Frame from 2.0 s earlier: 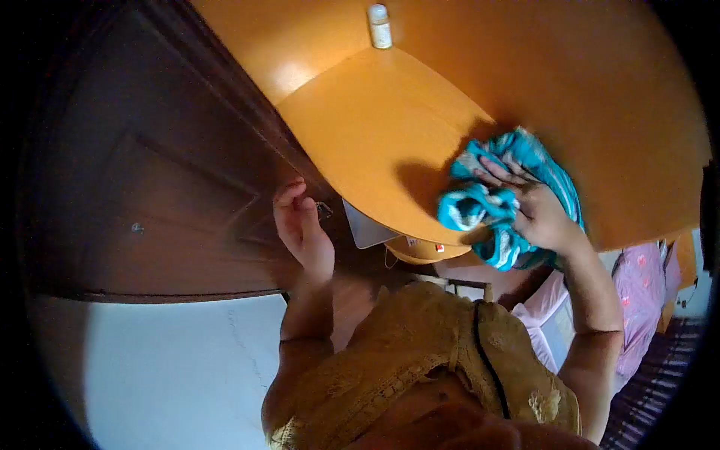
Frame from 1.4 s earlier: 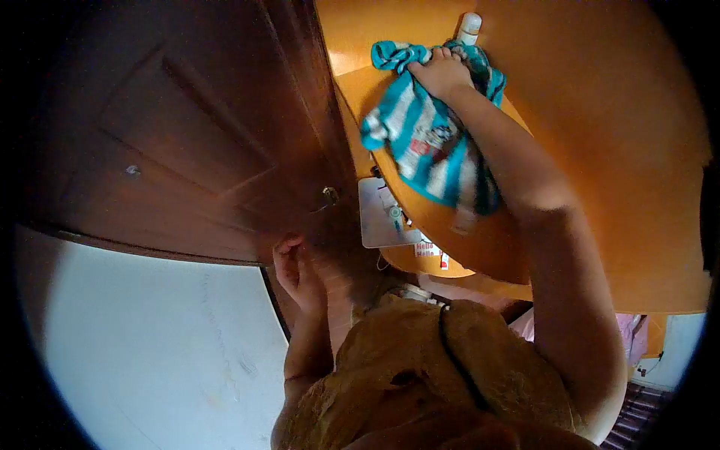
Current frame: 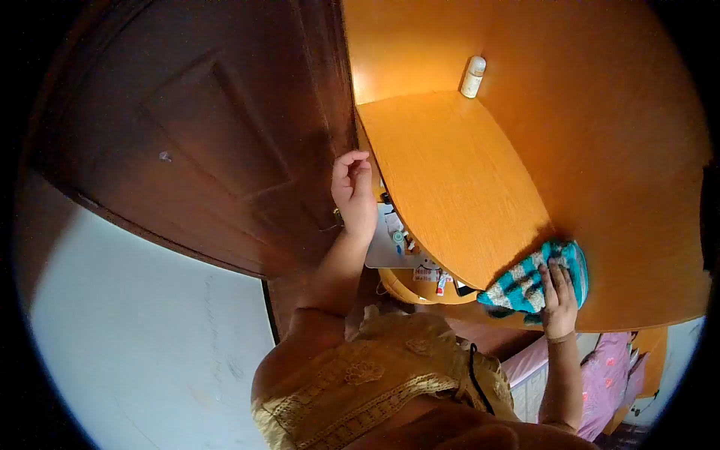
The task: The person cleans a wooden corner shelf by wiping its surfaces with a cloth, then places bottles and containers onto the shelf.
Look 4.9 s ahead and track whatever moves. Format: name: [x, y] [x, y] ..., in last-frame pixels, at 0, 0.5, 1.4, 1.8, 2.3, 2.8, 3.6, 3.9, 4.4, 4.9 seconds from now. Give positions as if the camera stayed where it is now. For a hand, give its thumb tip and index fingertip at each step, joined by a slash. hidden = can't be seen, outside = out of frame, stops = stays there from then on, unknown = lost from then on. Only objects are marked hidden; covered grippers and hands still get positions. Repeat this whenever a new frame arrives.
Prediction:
teal and white striped towel: [534, 281] [573, 132] outside outside [327, 48] [364, 72] [412, 184] [438, 186] [413, 126] [477, 193]
left hand: [363, 164]/[362, 156] [244, 144]/[243, 139] [264, 209]/[264, 206] [273, 227]/[273, 222] [278, 231]/[279, 228] [303, 242]/[304, 238] [317, 175]/[320, 174] [297, 125]/[301, 122] [335, 134]/[345, 124] [349, 200]/[351, 200]
right hand: [548, 291]/[542, 266] [605, 89]/[578, 71] outside outside [319, 55]/[308, 38] [353, 62]/[376, 63] [403, 220]/[421, 198] [421, 205]/[436, 188] [387, 108]/[402, 99] [475, 195]/[487, 192]

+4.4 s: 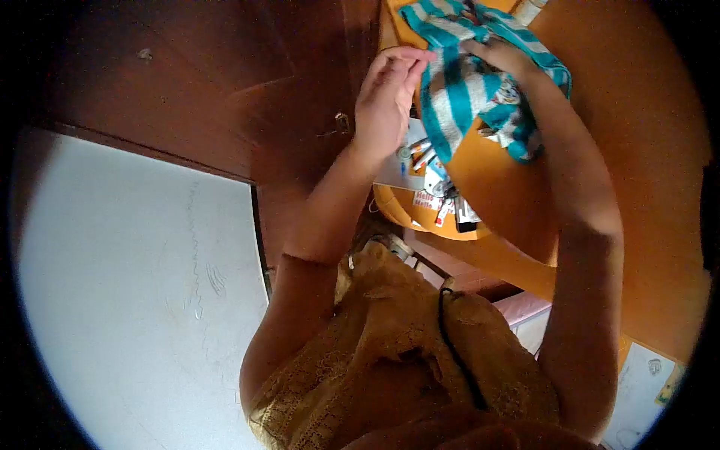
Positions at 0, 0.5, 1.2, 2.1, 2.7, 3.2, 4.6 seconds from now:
teal and white striped towel: [484, 79] [543, 185] [560, 198] [560, 182] [557, 195] stops
small white bottle: hidden [419, 98] hidden [379, 108] outside [522, 5] outside
left hand: [406, 67]/[421, 56] [375, 139]/[377, 139] [439, 112]/[434, 103] [390, 122]/[382, 111] [476, 3]/outside [520, 19]/[510, 6] outside
right hand: [462, 50]/[474, 43] [544, 189]/[551, 186] [561, 226]/[562, 208] [557, 202]/[569, 173] [552, 212]/[561, 193] [556, 206]/[564, 193] [554, 205]/[564, 189]

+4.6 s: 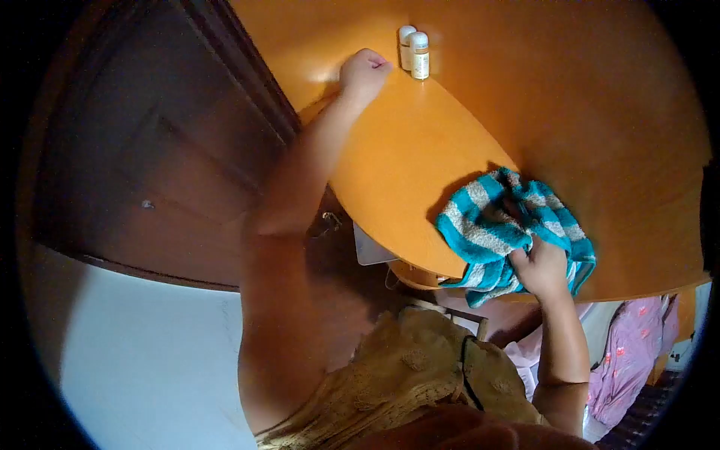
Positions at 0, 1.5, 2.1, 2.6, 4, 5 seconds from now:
teal and white striped towel: [514, 233] [510, 234] [514, 228] [515, 232] hidden [546, 230]
small white bottle: [405, 47] [406, 47] [398, 56] [422, 72] stops
left hand: [394, 65]/[382, 66] [396, 45]/[400, 26] [395, 45]/[389, 30] [430, 74]/[412, 55] unknown

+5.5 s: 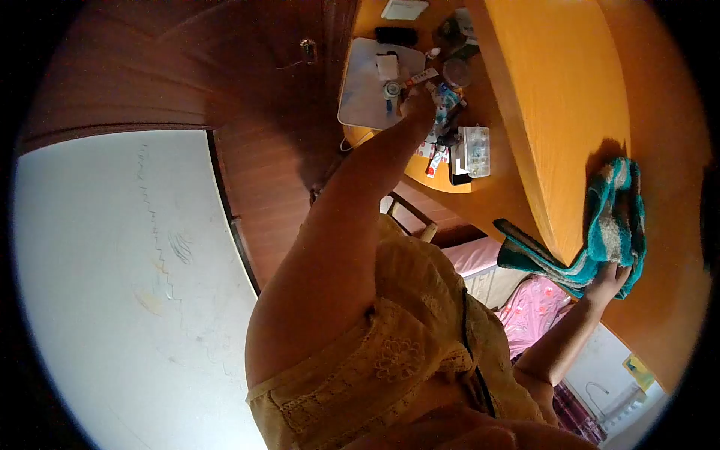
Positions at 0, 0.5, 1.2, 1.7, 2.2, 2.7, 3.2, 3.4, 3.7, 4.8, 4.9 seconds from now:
small white and orange box: [421, 78] [422, 77] [432, 86] [418, 121] [436, 135] [439, 133] [432, 130] [427, 103] hidden hidden hidden
left hand: [424, 108]/[418, 91] [422, 106]/[421, 88] [425, 110]/[423, 100] [412, 151]/[410, 146] [426, 157]/[419, 145] [430, 156]/[426, 142] [427, 151]/[421, 138] [438, 128]/[434, 120] [455, 117]/[449, 109] [460, 109]/[448, 81] [457, 116]/[447, 86]

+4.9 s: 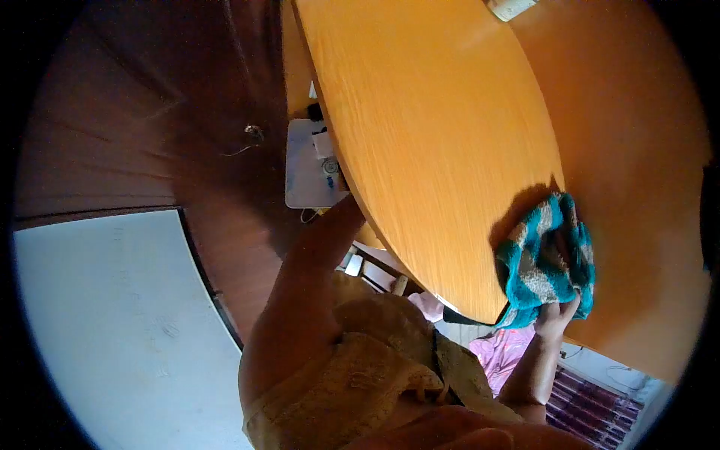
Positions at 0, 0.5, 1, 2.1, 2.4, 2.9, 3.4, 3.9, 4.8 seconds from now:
teal and white striped towel: [547, 261] [530, 259] [535, 272] [549, 283] [553, 282] [550, 278] [549, 276] [550, 281] [554, 283]
small white bottle: [513, 9] [513, 9] [513, 9] [513, 9] outside outside outside [551, 48] [553, 11]
round clear lidded plastic container: hidden [320, 224] [258, 272] [509, 76] [502, 76] [502, 76] [502, 76] [502, 76] [520, 56]
left hand: [398, 179]/[384, 152] [338, 250]/[303, 207] [301, 359]/[170, 253] [550, 113]/[525, 47] [529, 6]/outside [511, 11]/outside outside [579, 92]/[567, 23] [570, 56]/outside
right hand: [551, 290]/[559, 268] [546, 274]/[549, 261] [547, 277]/[548, 261] [549, 290]/[557, 261] [551, 290]/[560, 262] [546, 290]/[550, 267] [546, 288]/[551, 263] [549, 291]/[553, 263] [550, 294]/[559, 263]

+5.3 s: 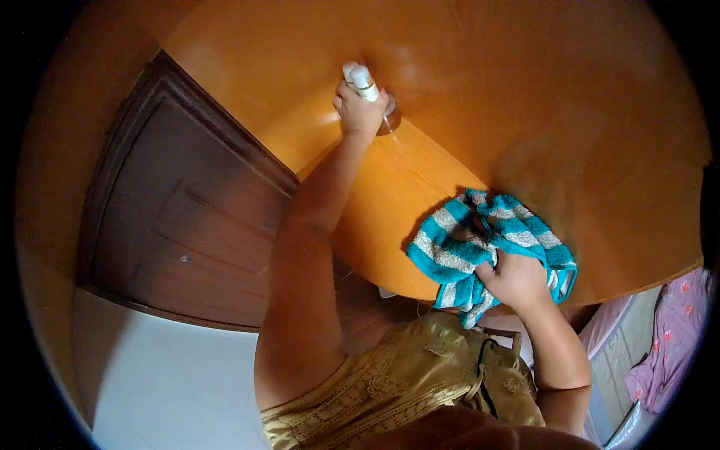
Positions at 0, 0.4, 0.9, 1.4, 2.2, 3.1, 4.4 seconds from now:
small white bottle: [366, 84] [369, 84] [369, 85] [372, 82] [376, 80] [396, 113] [384, 102]
small white bottle: [350, 74] [352, 71] [352, 70] [356, 64] [360, 65] [382, 83] [372, 84]
round clear lidded plastic container: [386, 116] [384, 116] [384, 116] [384, 116] [384, 116] [412, 132] [419, 141]
left hand: [383, 94]/[344, 82] [387, 91]/[349, 82] [379, 104]/[363, 86] [382, 100]/[362, 81] [390, 91]/[355, 77] [418, 122]/[399, 103] [395, 112]/[367, 94]
right hand: [479, 260]/[492, 234] [480, 258]/[491, 234] [480, 260]/[490, 236] [480, 262]/[492, 237] [479, 263]/[492, 241] [480, 262]/[495, 254] [479, 262]/[491, 244]

